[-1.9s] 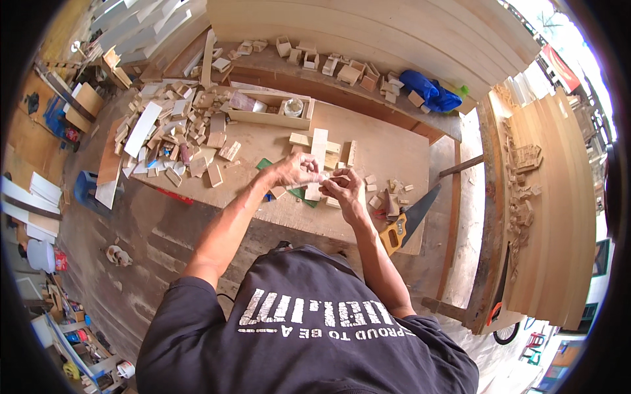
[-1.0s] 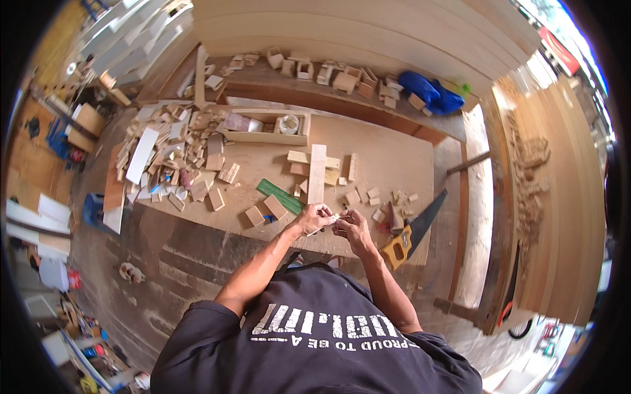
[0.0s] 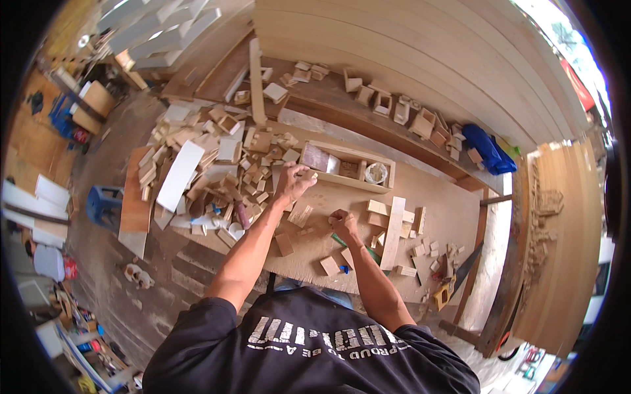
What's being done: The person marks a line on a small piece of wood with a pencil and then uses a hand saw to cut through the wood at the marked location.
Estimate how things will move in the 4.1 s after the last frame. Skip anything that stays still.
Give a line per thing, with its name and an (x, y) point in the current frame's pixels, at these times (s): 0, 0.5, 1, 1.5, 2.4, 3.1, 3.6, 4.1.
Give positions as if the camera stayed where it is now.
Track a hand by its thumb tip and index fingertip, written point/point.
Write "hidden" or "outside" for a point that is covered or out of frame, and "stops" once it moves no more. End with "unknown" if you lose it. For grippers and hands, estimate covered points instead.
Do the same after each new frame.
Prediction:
small wooden strip: (308, 178) (318, 172) (310, 155) (282, 157) (412, 255) (449, 274) (440, 271) (410, 255)
tiny wooden block: (333, 219) (345, 223) (353, 227) (360, 237) (431, 262) (456, 274) (451, 270) hidden
left hand: (314, 181)/(306, 171) (336, 160)/(331, 158) (327, 152)/(324, 150) (302, 153)/(302, 150) (421, 254)/(420, 242) (445, 282)/(456, 262) (448, 273)/(449, 259) (417, 257)/(420, 244)
right hand: (331, 219)/(331, 217) (344, 222)/(342, 222) (352, 222)/(351, 221) (359, 237)/(358, 235) (435, 265)/(434, 261) (457, 278)/(455, 277) (451, 275)/(450, 274) (485, 288)/(484, 283)

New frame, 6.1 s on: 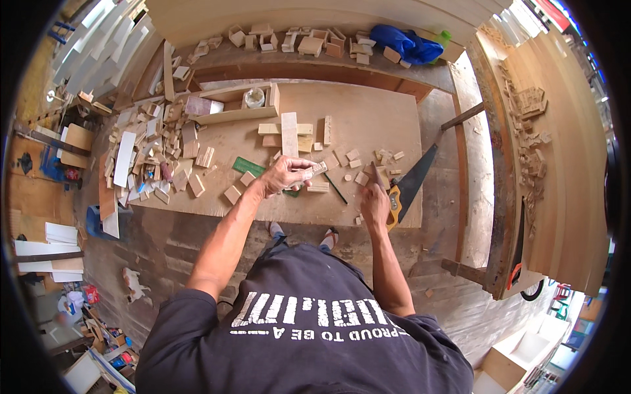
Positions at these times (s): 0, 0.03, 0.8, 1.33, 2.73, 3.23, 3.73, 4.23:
small wooden strip: (314, 170) (315, 170) (381, 193) (406, 214) stops
hand saw with yellow handle: (408, 187) (408, 187) (459, 212) (448, 263) (429, 270) (421, 282) (445, 278) (439, 252)
left hand: (310, 176)/(316, 168) (311, 175)/(316, 168) (378, 198)/(381, 187) (405, 215)/(404, 211) (404, 205)/(400, 203) stops
right hand: (367, 193)/(371, 189) (369, 200)/(373, 195) (419, 228)/(440, 217) (405, 284)/(417, 273) (394, 285)/(402, 271) (388, 304)/(396, 290) (406, 296)/(416, 282) (403, 264)/(411, 251)

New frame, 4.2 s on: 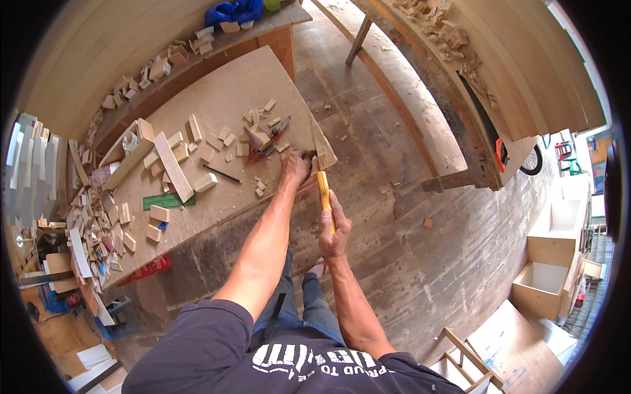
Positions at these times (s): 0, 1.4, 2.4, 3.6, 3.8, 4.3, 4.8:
hand saw with yellow handle: (320, 169) (320, 174) (338, 184) (346, 183) (343, 186) (351, 190) (358, 198)
left hand: (312, 151)/(311, 153) (314, 152)/(311, 157) (314, 152)/(312, 158) (304, 165)/(301, 153) (306, 167)/(300, 153) (308, 165)/(309, 159) (310, 175)/(308, 166)
right hand: (327, 211)/(332, 192) (326, 214)/(333, 194) (348, 227)/(355, 208) (360, 225)/(363, 208) (359, 227)/(362, 210) (366, 234)/(369, 217) (372, 243)/(375, 225)

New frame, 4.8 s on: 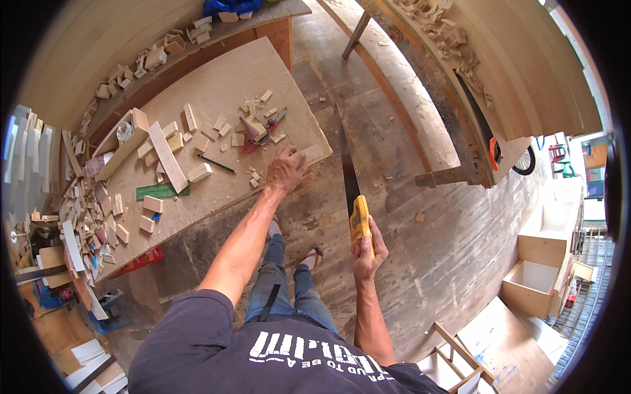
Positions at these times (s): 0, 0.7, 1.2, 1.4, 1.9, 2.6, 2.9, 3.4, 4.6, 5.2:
hand saw with yellow handle: (353, 190) (325, 175) (316, 169) (312, 168) (309, 179) (319, 220) (344, 199) (323, 166) (339, 224) (327, 170)
left hand: (305, 167)/(303, 157) (304, 145)/(301, 144) (306, 142)/(304, 144) (306, 143)/(305, 145) (303, 143)/(303, 142) (304, 142)/(304, 142) (306, 145)/(303, 145) (310, 154)/(303, 150) stops
right hand: (366, 235)/(369, 218) (340, 219)/(343, 202) (326, 212)/(332, 194) (318, 212)/(326, 193) (310, 222)/(320, 201) (329, 272)/(337, 251) (359, 249)/(364, 230) (337, 205)/(341, 188) (354, 266)/(358, 249) (337, 209)/(342, 191)

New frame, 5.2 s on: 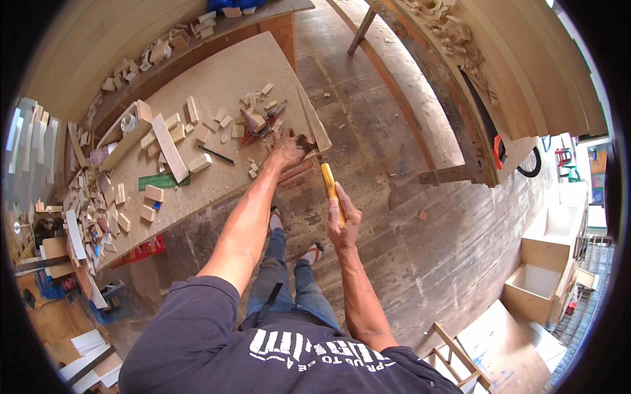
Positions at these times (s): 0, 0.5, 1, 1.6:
hand saw with yellow handle: (322, 162) (331, 208) (331, 180) (334, 200)
left hand: (307, 148)/(303, 143) (306, 148)/(302, 141) (311, 160)/(304, 141) (308, 155)/(304, 140)
right hand: (332, 200)/(337, 183) (344, 248)/(348, 231) (347, 224)/(351, 207) (347, 245)/(353, 228)

